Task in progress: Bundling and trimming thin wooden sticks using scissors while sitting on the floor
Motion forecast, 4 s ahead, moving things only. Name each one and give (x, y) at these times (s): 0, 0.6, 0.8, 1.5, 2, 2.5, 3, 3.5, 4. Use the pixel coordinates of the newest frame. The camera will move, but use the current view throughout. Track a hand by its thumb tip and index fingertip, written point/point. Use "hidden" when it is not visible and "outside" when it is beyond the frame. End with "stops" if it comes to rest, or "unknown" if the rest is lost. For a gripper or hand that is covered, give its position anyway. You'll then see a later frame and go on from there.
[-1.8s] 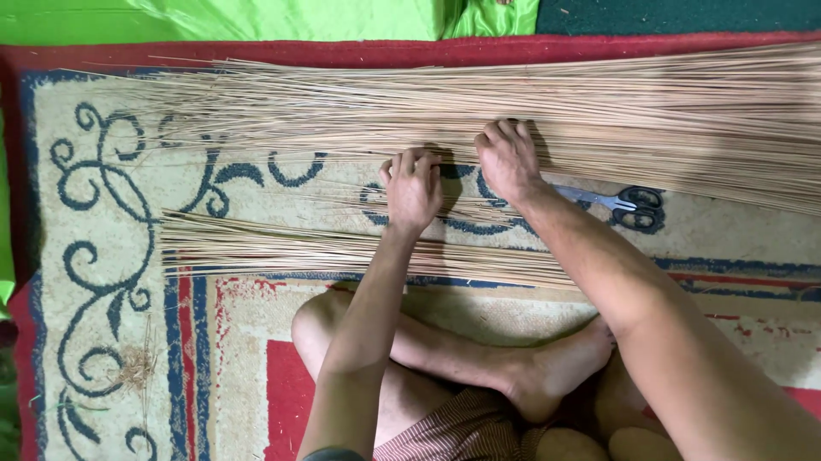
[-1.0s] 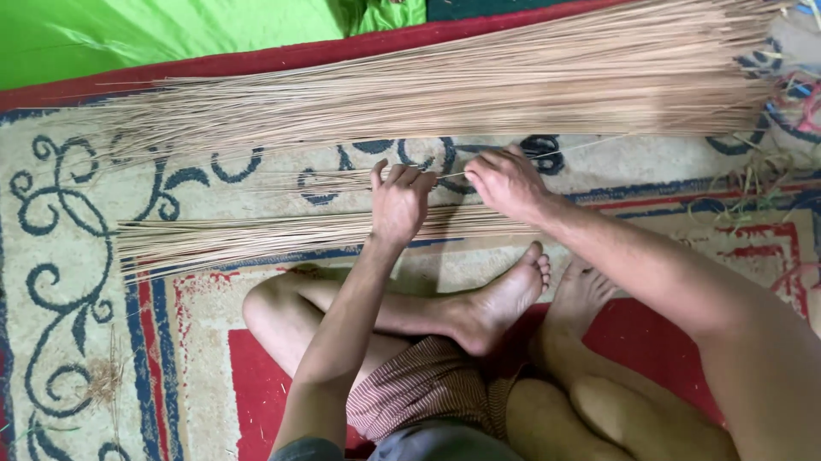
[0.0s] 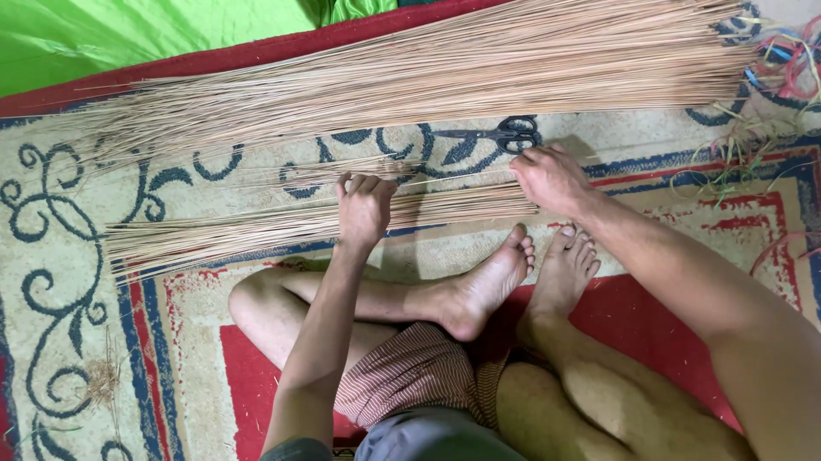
thin wooden stick: (417, 182) (416, 185) (408, 188) (364, 202) (362, 204) (368, 202) (365, 202) hidden hidden
left hand: (393, 189)/(392, 188) (412, 189)/(409, 188) (403, 192)/(400, 190) (427, 197)/(424, 199) (427, 199)/(425, 196) (429, 197)/(429, 195) (422, 205)/(420, 198) stops
right hand: (516, 175)/(523, 174) (506, 182)/(511, 181) (511, 181)/(517, 181) (526, 189)/(526, 190) (530, 186)/(526, 186) (540, 190)/(534, 185) (543, 186)/(538, 180) (542, 191)/(527, 173) (534, 189)/(526, 174)

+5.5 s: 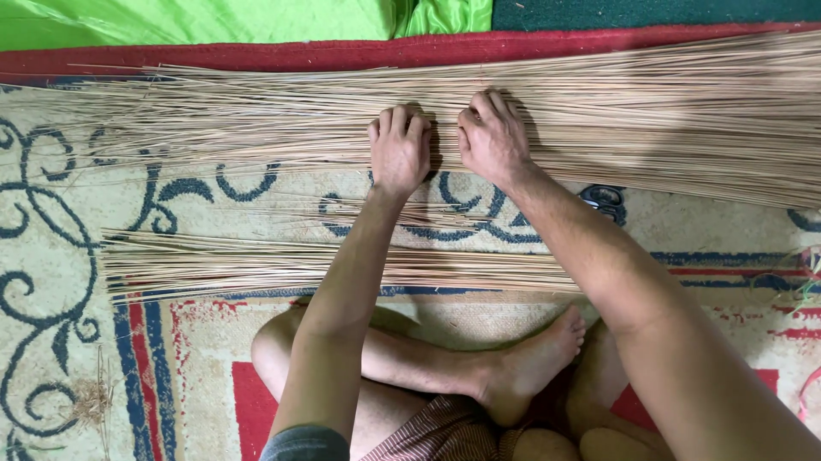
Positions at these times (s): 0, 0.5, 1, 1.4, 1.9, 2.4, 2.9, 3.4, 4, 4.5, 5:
long thin wooden stick: hidden (446, 126) (474, 135) (501, 217) (546, 258) (511, 244) (514, 258) (417, 254) (423, 241) (412, 253) (410, 253)
left hand: (428, 136)/(425, 130) (429, 137)/(425, 136) (463, 149)/(461, 141) (469, 220)/(468, 222) (533, 265)/(532, 261) (476, 248)/(473, 248) (530, 265)/(528, 262) (490, 262)/(481, 263) (507, 253)/(502, 251) (483, 265)/(480, 264) (482, 268)/(477, 267)
right hand: (461, 130)/(468, 125) (463, 135)/(468, 136) (492, 145)/(495, 146) (538, 223)/(538, 221) (569, 265)/(567, 262) (618, 251)/(620, 250) (565, 267)/(562, 266) (608, 258)/(605, 255) (617, 247)/(614, 242) (597, 270)/(599, 267) (588, 271)/(596, 271)

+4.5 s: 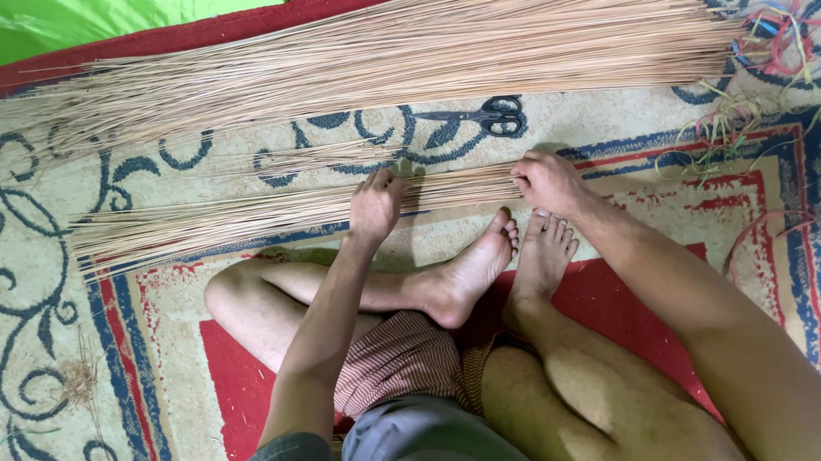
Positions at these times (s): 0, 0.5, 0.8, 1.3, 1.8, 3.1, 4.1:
long thin wooden stick: (340, 190) (340, 193) (336, 191) (311, 192) (312, 207) (346, 182) (433, 182)
left hand: (405, 189)/(402, 189) (406, 194)/(402, 194) (400, 191)/(397, 190) (397, 160)/(398, 162) (403, 171)/(406, 174) (419, 176)/(418, 176) (431, 188)/(431, 194)
right hand: (515, 180)/(517, 177) (513, 187)/(519, 185) (517, 177)/(518, 172) (525, 121)/(531, 105) (521, 123)/(533, 104) (505, 177)/(499, 174) (474, 194)/(473, 195)

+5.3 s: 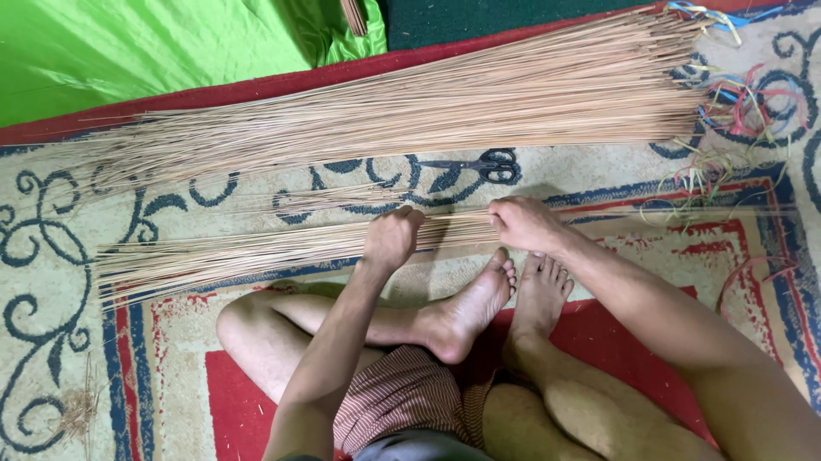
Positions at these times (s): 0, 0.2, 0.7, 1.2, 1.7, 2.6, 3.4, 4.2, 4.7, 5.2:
black-handled scissors: (477, 165) (477, 165) (477, 165) (477, 165) (477, 165) (477, 165) (468, 179) (445, 194) (441, 196) (435, 200)
long thin wooden stick: (455, 215) (466, 224) (469, 221) (478, 218) (550, 245) (508, 262) (508, 271) (530, 285) stops
left hand: (414, 227)/(417, 229) (439, 232)/(441, 236) (419, 229)/(423, 230) (418, 226)/(416, 229) (444, 235)/(440, 227) (415, 216)/(420, 204) (405, 215)/(403, 201) (422, 227)/(410, 204) (423, 229)/(412, 206) (423, 235)/(411, 213)
right hand: (497, 225)/(498, 228) (466, 237)/(467, 238) (480, 232)/(480, 233) (490, 226)/(490, 230) (465, 235)/(463, 240) (447, 212)/(448, 220) (491, 196)/(493, 180) (453, 216)/(476, 188) (445, 216)/(465, 186) (447, 217)/(462, 193)

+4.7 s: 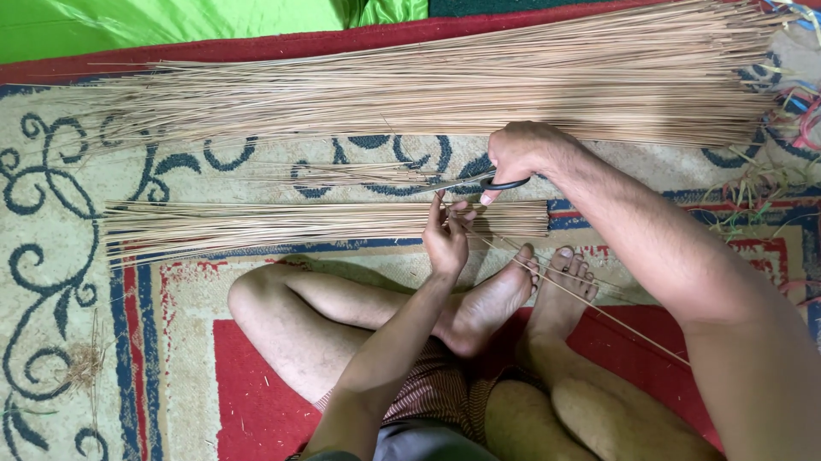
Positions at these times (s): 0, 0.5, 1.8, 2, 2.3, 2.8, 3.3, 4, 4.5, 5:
black-handled scissors: (477, 183) (471, 187) (506, 158) stops
long thin wooden stick: (558, 286) (557, 283) (598, 207) (606, 194) (608, 192) (575, 183) (530, 194) (481, 203) (391, 205) (332, 212)
left hand: (451, 215)/(442, 189) (450, 221)/(440, 197) (362, 171)/(347, 162) (395, 173)/(338, 160) (462, 193)/(466, 169) (413, 193)/(414, 191) (449, 201)/(448, 200) (464, 213)/(460, 209) (432, 214)/(422, 212) (441, 212)/(435, 211)
right hand: (480, 206)/(503, 174) (482, 207)/(499, 182) (489, 191)/(486, 200) (491, 189)/(488, 196) (487, 193)/(474, 193) (523, 193)/(513, 194) (509, 205)/(498, 201) (500, 212)/(494, 212) (533, 203)/(532, 206) (516, 206)/(517, 209)

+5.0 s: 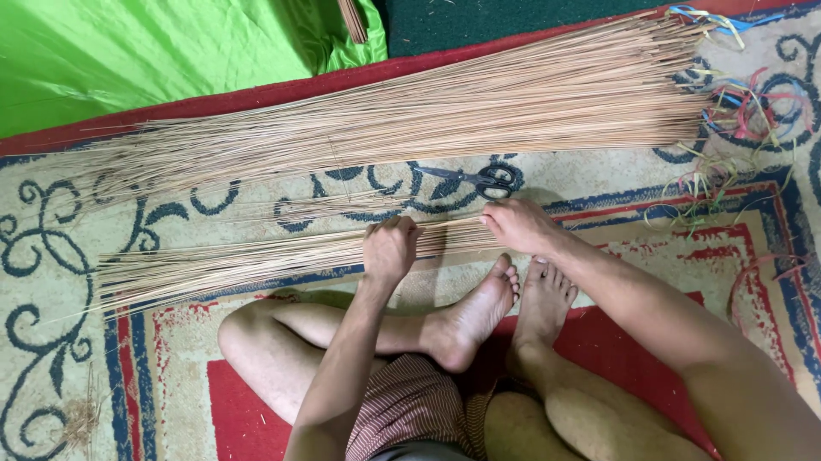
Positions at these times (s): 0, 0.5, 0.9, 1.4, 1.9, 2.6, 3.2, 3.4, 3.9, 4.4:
left hand: (418, 235)/(412, 235) (399, 231)/(391, 233) (400, 228)/(392, 230) (402, 239)/(395, 238) (399, 240)/(397, 237) (397, 241)/(390, 235) (387, 239)/(386, 232) (388, 241)/(390, 234) (392, 243)/(396, 235) (394, 246)/(395, 234)
right hand: (487, 222)/(489, 225) (512, 208)/(509, 210) (521, 209)/(517, 202) (517, 223)/(514, 217) (520, 222)/(517, 213) (514, 222)/(514, 213) (525, 209)/(521, 204) (520, 218)/(514, 213) (520, 217)/(516, 209) (523, 221)/(517, 220)

